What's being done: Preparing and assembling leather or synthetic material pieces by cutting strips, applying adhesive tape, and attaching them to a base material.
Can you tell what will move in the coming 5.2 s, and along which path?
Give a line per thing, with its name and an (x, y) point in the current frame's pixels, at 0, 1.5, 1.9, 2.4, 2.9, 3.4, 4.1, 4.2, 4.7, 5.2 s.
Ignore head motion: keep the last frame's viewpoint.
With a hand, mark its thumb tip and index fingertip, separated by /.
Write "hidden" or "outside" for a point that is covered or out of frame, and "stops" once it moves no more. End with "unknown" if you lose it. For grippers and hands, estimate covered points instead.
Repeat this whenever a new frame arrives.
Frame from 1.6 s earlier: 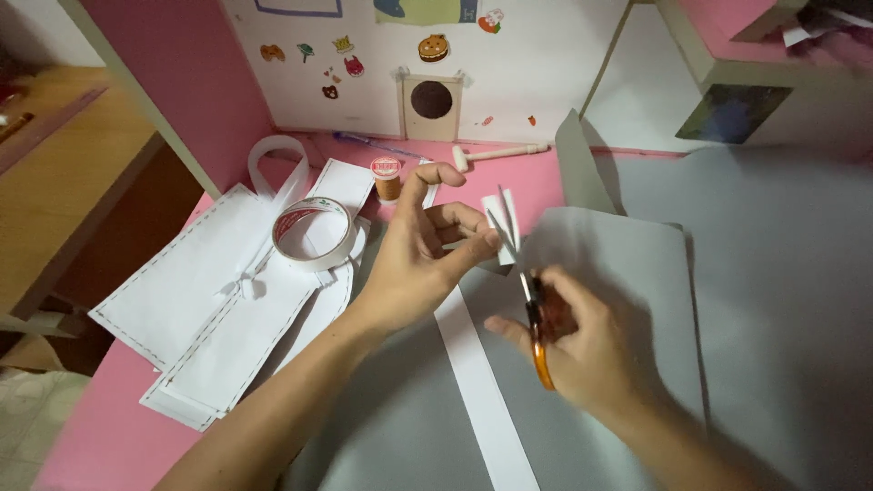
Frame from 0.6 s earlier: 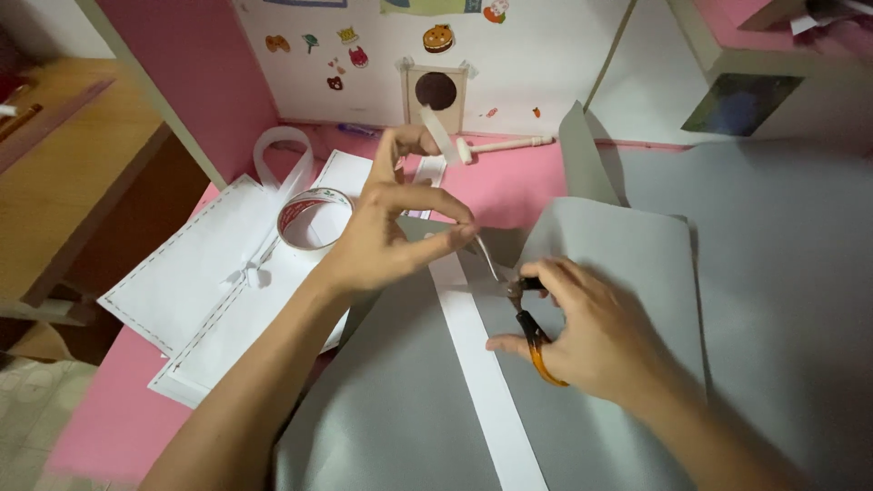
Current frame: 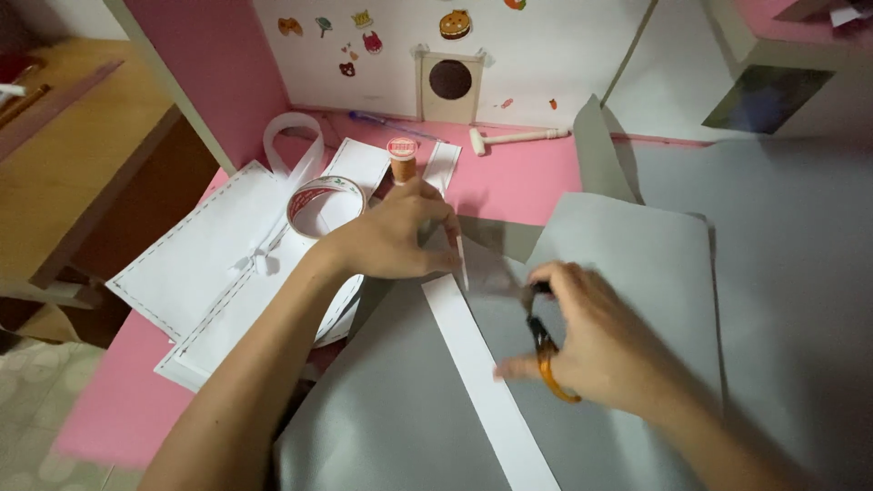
orange-handled scissors: (524, 296) (496, 228) (491, 239) (489, 242) (486, 243) (485, 245) (488, 247) (488, 246) (555, 237) (570, 197)
long white paper strip: (492, 398) (492, 398) (492, 398) (492, 398) (492, 398) (492, 398) (492, 398) (492, 398) (494, 385) (527, 374)
small piece of white double-sided tape: (460, 256) hidden hidden hidden hidden hidden hidden hidden (470, 244) (487, 212)
left hand: (456, 270)/(457, 249) (454, 272)/(444, 274) (456, 276)/(438, 272) (453, 278)/(436, 261) (449, 282)/(439, 262) (448, 278)/(442, 255) (454, 274)/(446, 265) (458, 265)/(448, 261) (468, 273)/(466, 247) (496, 229)/(490, 221)
right hand: (499, 384)/(527, 292) (463, 293)/(508, 225) (465, 313)/(502, 235) (466, 304)/(503, 235) (465, 312)/(501, 242) (466, 313)/(503, 243) (468, 320)/(504, 246) (465, 317)/(505, 245) (555, 293)/(559, 249) (539, 260)/(543, 212)

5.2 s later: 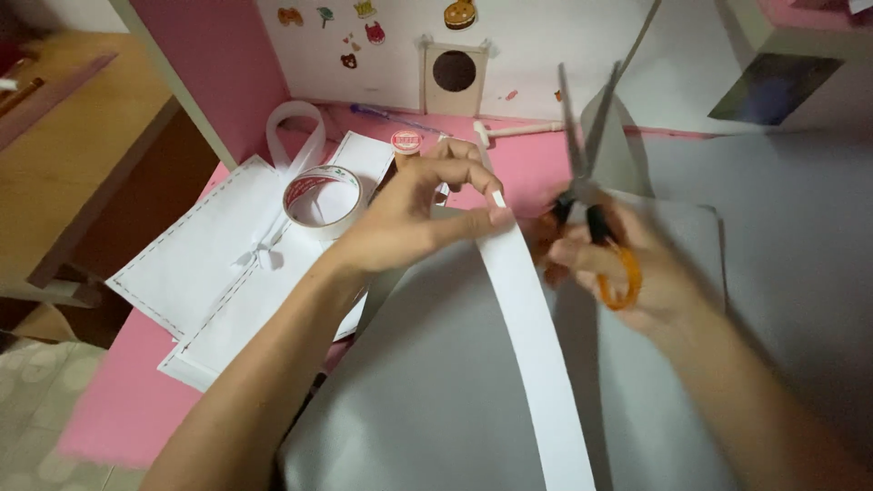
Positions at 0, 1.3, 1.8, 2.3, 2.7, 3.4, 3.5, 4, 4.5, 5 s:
orange-handled scissors: (581, 188) (570, 201) (564, 227) (562, 229) (577, 196) (585, 182) (589, 181) (559, 210) (527, 242) (595, 172)
long white paper strip: (544, 368) (454, 332) (419, 339) (418, 340) (419, 337) (392, 364) (412, 365) (498, 363) stops
small piece of white double-sided tape: (499, 203) (522, 169) hidden hidden hidden hidden hidden hidden hidden hidden
left hand: (509, 221)/(503, 213) (523, 198)/(512, 220) (525, 217)/(515, 232) (521, 219)/(507, 236) (513, 215)/(497, 237) (438, 187)/(435, 186) (450, 203)/(451, 200) (468, 146)/(467, 157) (489, 237)/(485, 228) (450, 210)/(448, 201)
right hand: (549, 253)/(553, 204) (548, 264)/(564, 248) (557, 283)/(572, 278) (553, 286)/(546, 258) (562, 252)/(567, 206) (608, 220)/(593, 170) (606, 219)/(599, 168) (603, 237)/(567, 197) (591, 244)/(546, 221) (551, 235)/(599, 180)

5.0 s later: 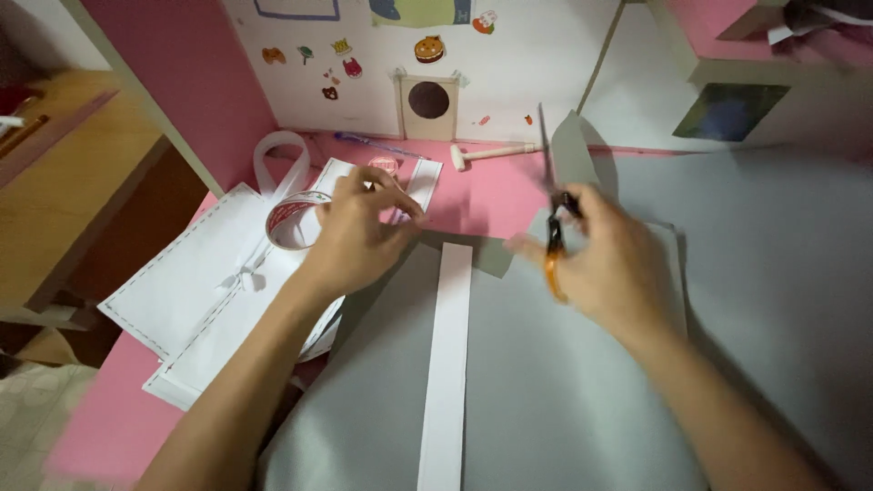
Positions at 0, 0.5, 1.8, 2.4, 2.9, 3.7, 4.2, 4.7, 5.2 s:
orange-handled scissors: (552, 194) (489, 260) (490, 258) (490, 262) (538, 218) (532, 216) (550, 211) (553, 215) (554, 218)
small piece of white double-sided tape: hidden hidden hidden hidden (441, 218) (471, 239) (478, 227) (677, 46) (684, 48)
left hand: (419, 232)/(418, 223) (432, 267)/(441, 250) (435, 247)/(443, 252) (453, 269)/(438, 215) (434, 220)/(417, 169) (463, 251)/(459, 196) (486, 254)/(483, 256) (691, 86)/(667, 88) (680, 119)/(628, 18)
right hand: (513, 253)/(557, 201) (451, 340)/(498, 248) (454, 337)/(497, 252) (452, 339)/(497, 248) (490, 249)/(519, 220) (488, 265)/(502, 230) (495, 255)/(516, 225) (495, 242)/(514, 224) (494, 234)/(523, 217)

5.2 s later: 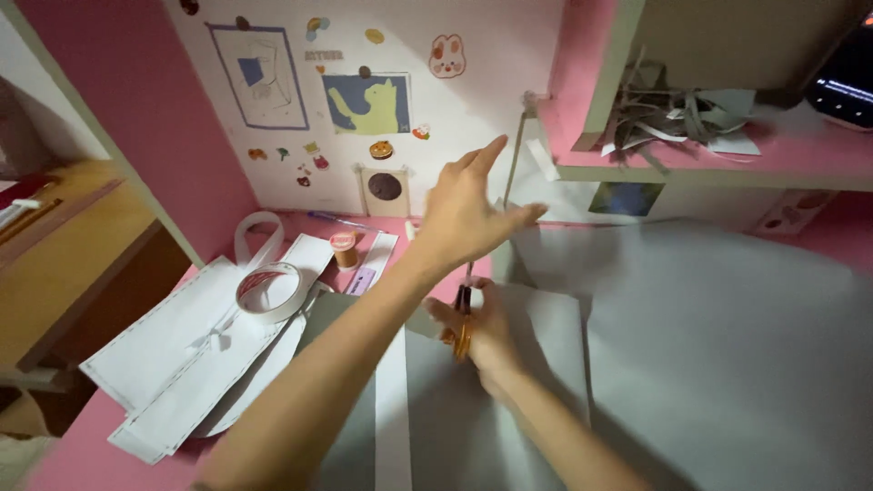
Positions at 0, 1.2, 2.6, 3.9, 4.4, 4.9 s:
orange-handled scissors: (467, 284) (380, 281) stops
long white paper strip: (391, 416) (388, 412) (455, 433) (455, 411) (426, 368) (440, 385)
left hand: (538, 210)/(502, 140) (365, 278)/(361, 254) (403, 336)/(419, 320) (405, 307)/(400, 285) (369, 268)/(371, 277) (400, 325)/(413, 305)
right hand: (423, 298)/(455, 282) (408, 270)/(405, 257) (425, 341)/(417, 335) (435, 337)/(429, 307) (405, 359)/(413, 355) (414, 341)/(420, 339)

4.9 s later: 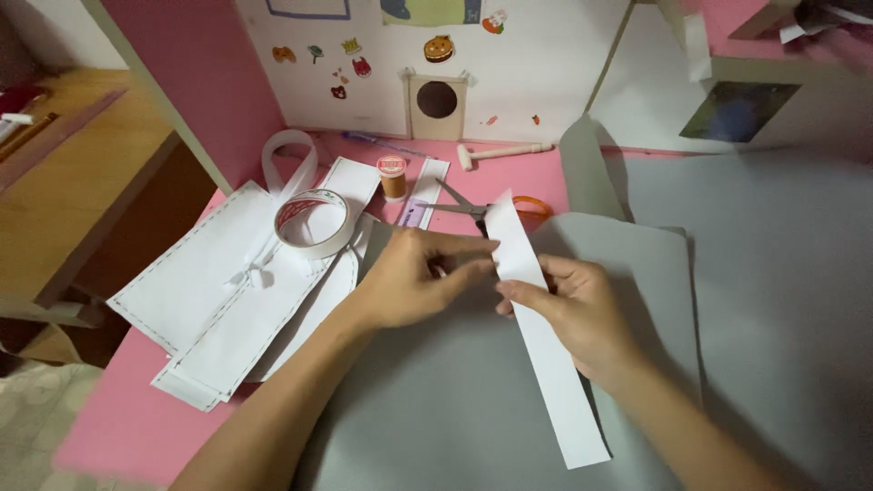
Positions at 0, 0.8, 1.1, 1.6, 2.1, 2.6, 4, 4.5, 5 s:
long white paper strip: (546, 341) (552, 352) (548, 346) (533, 334) (528, 336) (534, 369) (568, 384) stops
thin white tape backing strip: hidden hidden hidden (358, 180) hidden hidden hidden hidden (453, 280)
left hand: (486, 268)/(501, 245) (498, 274)/(504, 249) (498, 259)/(502, 257) (299, 151)/(299, 164) (447, 207)/(437, 223) (500, 279)/(488, 223) (491, 265)/(499, 256) (494, 264)/(496, 254) (452, 231)/(458, 242)
right hand: (497, 288)/(500, 285) (498, 288)/(499, 287) (498, 287)/(500, 285) (497, 307)/(492, 269) (488, 323)/(479, 278) (507, 268)/(501, 254) (507, 289)/(500, 269) stops

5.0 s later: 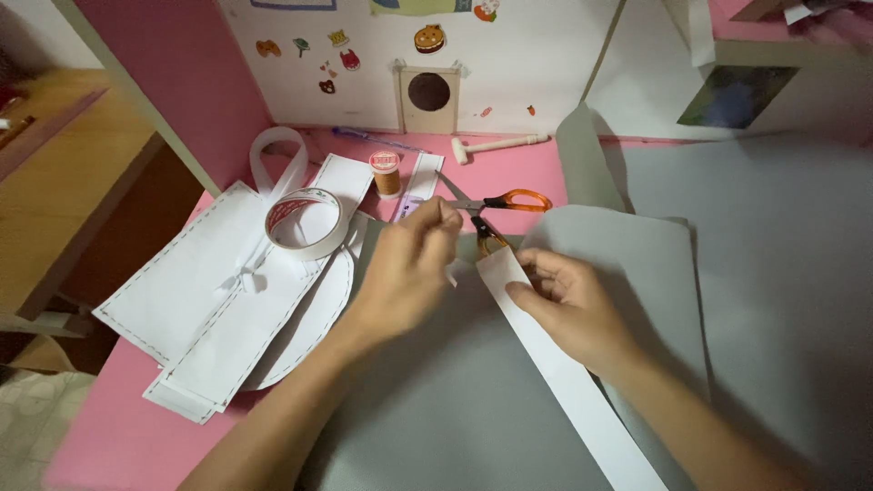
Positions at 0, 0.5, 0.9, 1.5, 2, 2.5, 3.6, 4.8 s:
long white paper strip: (573, 379) (568, 371) (568, 370) (554, 343) (516, 285) (532, 327) (547, 315) (552, 306)
thin white tape backing strip: (450, 278) (419, 290) (419, 315) hidden hidden hidden hidden hidden
left hand: (448, 228)/(455, 240) (429, 238)/(421, 241) (445, 248)/(447, 236) (522, 287)/(514, 291) (464, 204)/(418, 177) (503, 269)/(490, 223) (488, 276)/(490, 260) (488, 255)/(492, 248)
right hand: (505, 290)/(503, 268) (508, 278)/(504, 258) (513, 274)/(514, 247) (545, 223)/(536, 228) (511, 286)/(511, 257) (522, 309)/(506, 241) (511, 289)/(488, 262) (510, 284)/(496, 274)

